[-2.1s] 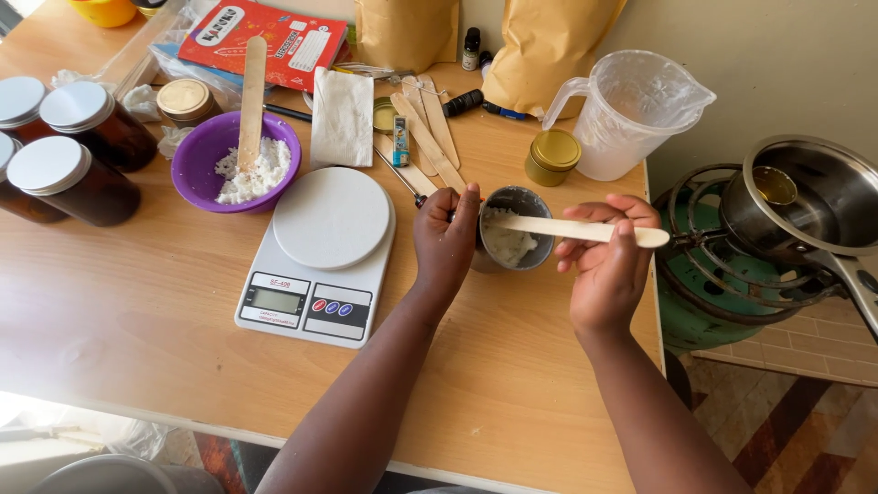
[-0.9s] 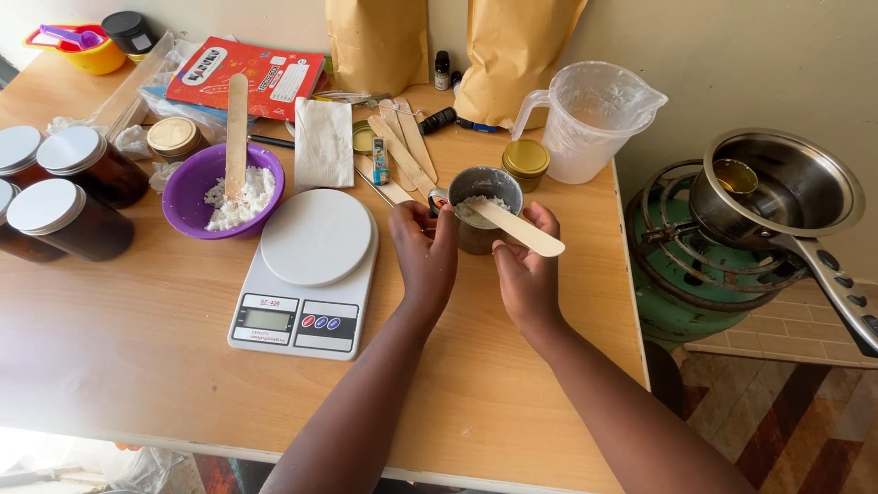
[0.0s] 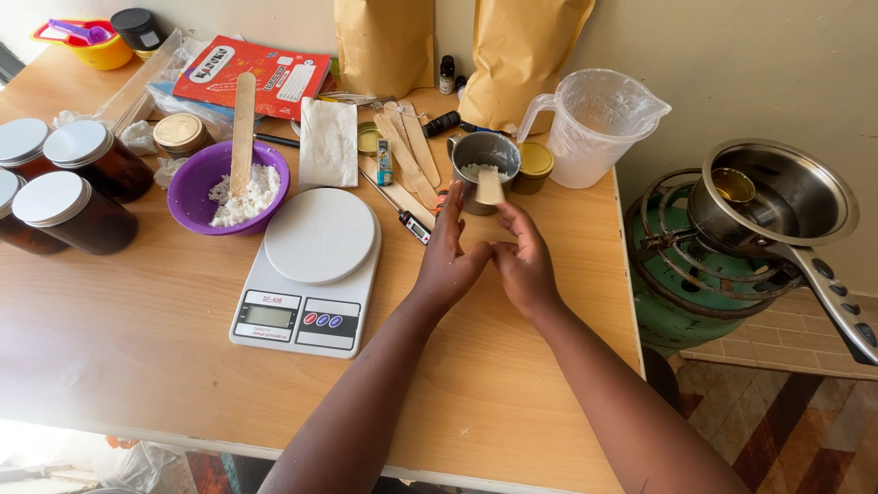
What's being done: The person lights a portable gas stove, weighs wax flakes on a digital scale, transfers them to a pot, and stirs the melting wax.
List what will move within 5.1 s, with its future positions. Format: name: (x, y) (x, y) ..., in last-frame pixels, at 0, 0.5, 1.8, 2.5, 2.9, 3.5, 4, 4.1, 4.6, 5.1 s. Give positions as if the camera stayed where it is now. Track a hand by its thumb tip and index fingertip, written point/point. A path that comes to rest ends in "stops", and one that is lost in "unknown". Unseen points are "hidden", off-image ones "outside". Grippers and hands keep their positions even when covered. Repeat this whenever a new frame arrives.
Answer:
left hand: (479, 249)/(460, 184) (493, 232)/(462, 193) (501, 230)/(501, 214) (505, 233)/(511, 235) stops
right hand: (495, 246)/(500, 204) (493, 232)/(463, 258) (486, 228)/(480, 262) (489, 232)/(485, 265) (486, 234)/(484, 266) (487, 233)/(483, 264) (484, 230)/(481, 261) stops

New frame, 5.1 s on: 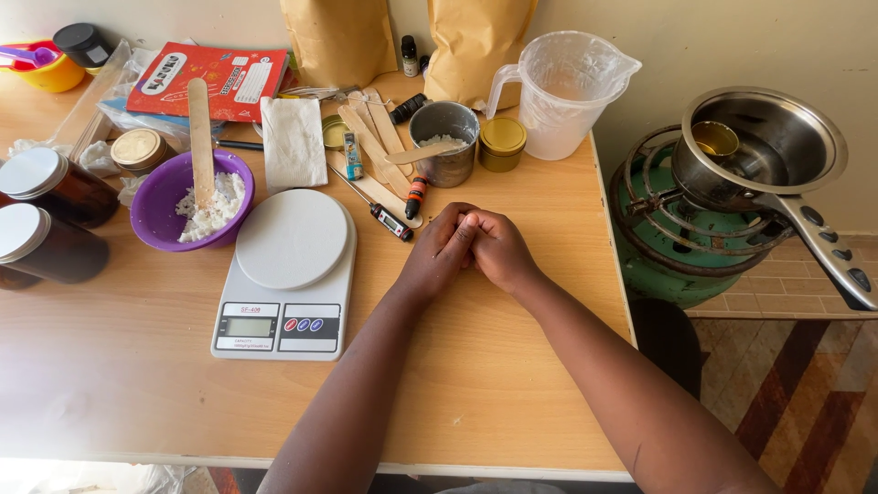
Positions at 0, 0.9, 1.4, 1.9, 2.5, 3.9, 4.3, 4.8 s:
white digital scale: (285, 274) (285, 274) (285, 274) (285, 274) (297, 287) (307, 308) (283, 293) (283, 293)
digital probe thermometer: (387, 220) (387, 220) (387, 220) (387, 220) (387, 220) (387, 220) (387, 220) (358, 219)
left hand: (472, 216)/(484, 216) (472, 216)/(484, 215) (472, 214)/(483, 213) (418, 215)/(412, 199) (287, 340)/(215, 311) (389, 399)/(276, 330) (400, 312)/(356, 268) (438, 235)/(398, 220)
right hand: (458, 216)/(455, 246) (459, 218)/(456, 246) (458, 215)/(455, 246) (463, 220)/(455, 224) (475, 238)/(472, 223) (457, 257)/(445, 252) (450, 262)/(427, 240) (430, 280)/(427, 268)

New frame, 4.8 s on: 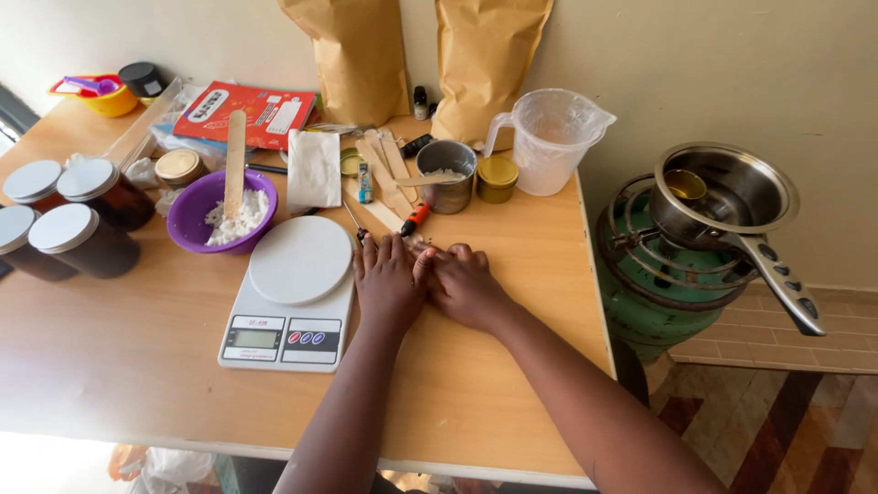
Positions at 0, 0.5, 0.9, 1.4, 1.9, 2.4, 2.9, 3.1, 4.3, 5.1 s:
clean wooden stirring stick: (386, 215) (386, 215) (386, 215) (386, 215) (386, 215) (386, 215) (386, 215) (386, 215) (379, 209) (401, 239)
left hand: (434, 250)/(400, 238) (441, 255)/(401, 236) (441, 251)/(401, 234) (445, 252)/(405, 233) (427, 249)/(427, 236) (432, 248)/(426, 276) (428, 249)/(424, 272) (431, 251)/(427, 274) (427, 244)/(425, 273) (412, 231)/(432, 238)
right hand: (424, 288)/(422, 279) (422, 282)/(416, 276) (423, 288)/(414, 263) (427, 282)/(417, 272) (432, 262)/(428, 264) (430, 260)/(433, 265) (402, 243)/(425, 240) (403, 249)/(423, 240) (418, 231)/(423, 230) (471, 263)/(473, 260)

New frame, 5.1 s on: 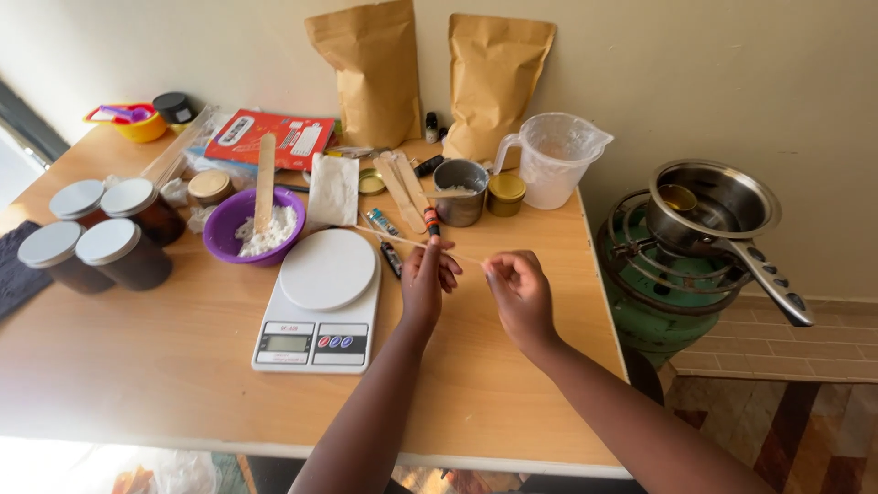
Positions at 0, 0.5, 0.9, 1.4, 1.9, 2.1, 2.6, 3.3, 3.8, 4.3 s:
clean wooden stirring stick: (423, 246) (625, 264) (818, 214) (729, 170) (731, 165) (738, 166) (736, 166) (743, 171) (758, 172) (757, 176)
small open gold tin: (676, 199) (676, 199) (676, 199) (673, 190) (676, 186) (684, 186) (695, 196) (695, 194) (716, 201) (716, 202)
left hand: (434, 237)/(451, 245) (622, 257)/(636, 280) (651, 221)/(657, 252) (657, 223)/(636, 245) (655, 233)/(638, 251) stops
right hand: (491, 264)/(493, 261) (675, 281)/(668, 265) (868, 232)/(860, 223) (761, 160)/(752, 162) (759, 151)/(751, 156) (766, 152)/(757, 158) (760, 153)/(750, 158) (770, 156)/(758, 160) (784, 157)/(771, 162) (785, 159)/(770, 164)

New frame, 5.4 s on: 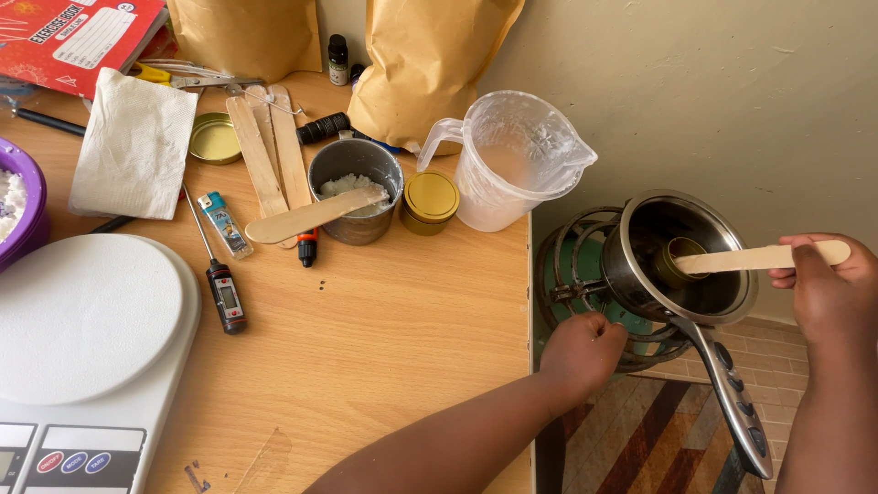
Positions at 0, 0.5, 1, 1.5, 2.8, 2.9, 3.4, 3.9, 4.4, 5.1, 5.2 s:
clean wooden stirring stick: (761, 258) (748, 259) (739, 259) (736, 258) (729, 254) (734, 253) (746, 262) (755, 274) (749, 288) (727, 262) (728, 258)
small open gold tin: (683, 258) (672, 258) (666, 256) (666, 255) (654, 244) (656, 242) (669, 252) (675, 260) (663, 270) (648, 249) (649, 245)
right hand: (806, 245)/(782, 242) (793, 244)/(771, 243) (786, 249)/(763, 243) (781, 251)/(757, 246) (775, 248)/(756, 243) (779, 248)/(759, 244) (793, 256)/(773, 252) (804, 270)/(784, 266) (798, 285)/(780, 279) (775, 257)/(758, 252) (776, 254)/(760, 249)

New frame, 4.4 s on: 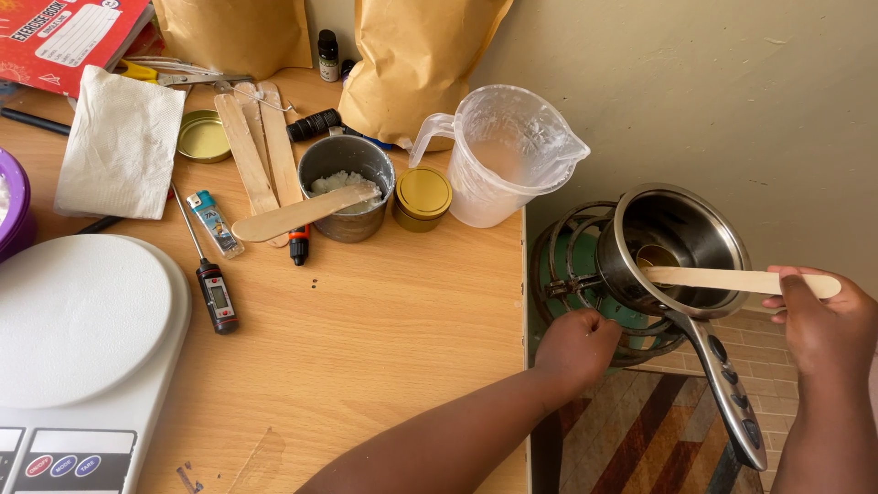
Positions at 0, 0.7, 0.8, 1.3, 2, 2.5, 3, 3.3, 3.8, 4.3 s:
clean wooden stirring stick: (741, 280) (718, 254) (720, 251) (741, 257) (754, 278) (738, 276) (722, 254) (732, 252) (747, 249) (751, 250)
small open gold tin: (656, 263) (640, 243) (642, 239) (662, 240) (672, 259) (656, 263) (644, 242) (654, 235) (663, 245) (668, 248)
right hand: (789, 276)/(771, 271) (765, 249)/(749, 244) (767, 246)/(751, 242) (789, 257)/(771, 248) (806, 275)/(783, 267) (789, 270)/(769, 264) (771, 249)/(756, 245) (777, 250)/(760, 243) (799, 246)/(778, 239) (798, 242)/(777, 236)

